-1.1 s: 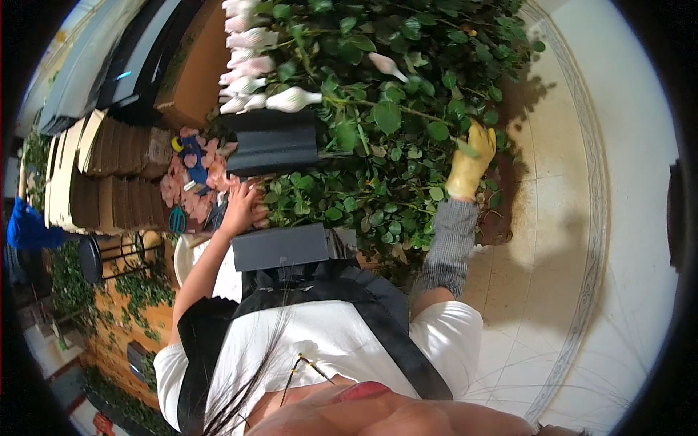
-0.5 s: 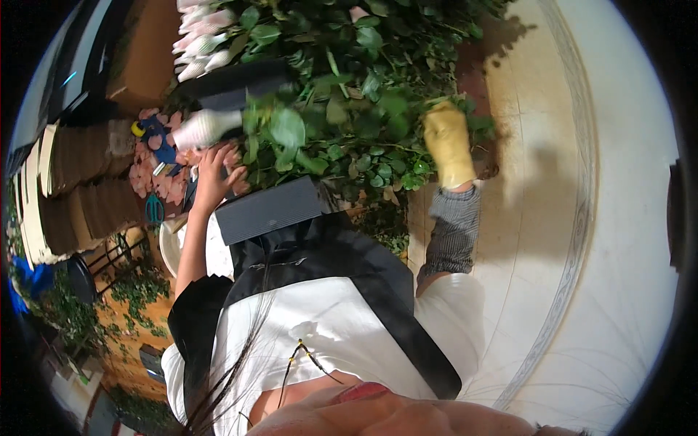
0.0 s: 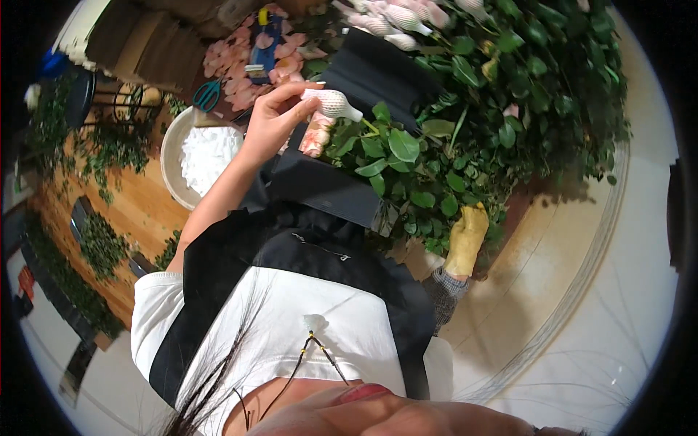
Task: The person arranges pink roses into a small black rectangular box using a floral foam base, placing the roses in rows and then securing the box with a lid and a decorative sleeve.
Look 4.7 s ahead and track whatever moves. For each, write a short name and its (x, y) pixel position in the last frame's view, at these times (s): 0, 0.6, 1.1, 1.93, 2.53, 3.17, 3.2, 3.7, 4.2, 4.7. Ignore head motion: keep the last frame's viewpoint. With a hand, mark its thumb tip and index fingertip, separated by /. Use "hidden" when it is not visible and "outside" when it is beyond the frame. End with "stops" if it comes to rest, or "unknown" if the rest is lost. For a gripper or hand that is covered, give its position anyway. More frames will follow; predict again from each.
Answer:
pink rose with leafy stem: (382, 138) (339, 132) (393, 129) (375, 126) (351, 116) (349, 118) (351, 114) (345, 113) (339, 113) (338, 112)
white foam net sleeve: (330, 105) (282, 95) hidden hidden hidden hidden hidden hidden hidden hidden
left hand: (311, 101)/(319, 90) (290, 115)/(296, 112) (236, 145)/(223, 120) (291, 116)/(289, 110) (303, 126)/(304, 125) (318, 147)/(319, 138) (317, 148)/(318, 139) (331, 125)/(322, 102) (328, 125)/(320, 103) (326, 127)/(320, 105)
right hand: (468, 216)/(466, 214) (456, 208)/(455, 208) (473, 214)/(470, 207) (455, 200)/(454, 200) (330, 146)/(344, 124) (333, 142)/(346, 130) (336, 137)/(350, 126) (341, 133)/(349, 121) (339, 127)/(343, 109) (336, 131)/(341, 115)

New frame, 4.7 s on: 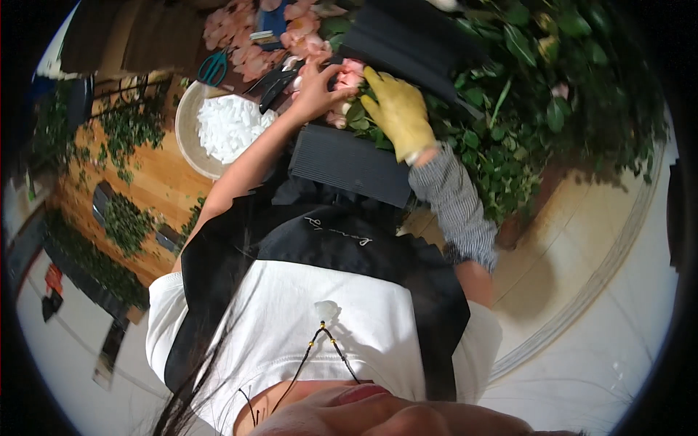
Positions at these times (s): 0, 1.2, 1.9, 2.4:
black corrugated wrapping sheet: (410, 46) (410, 46) (374, 153) (383, 119)
left hand: (352, 91)/(342, 67) (347, 95)/(348, 98) (350, 101)/(353, 90) (208, 46)/(201, 34)
right hand: (363, 98)/(368, 79) (360, 116)/(363, 96) (469, 149)/(448, 122) (376, 121)/(379, 77)

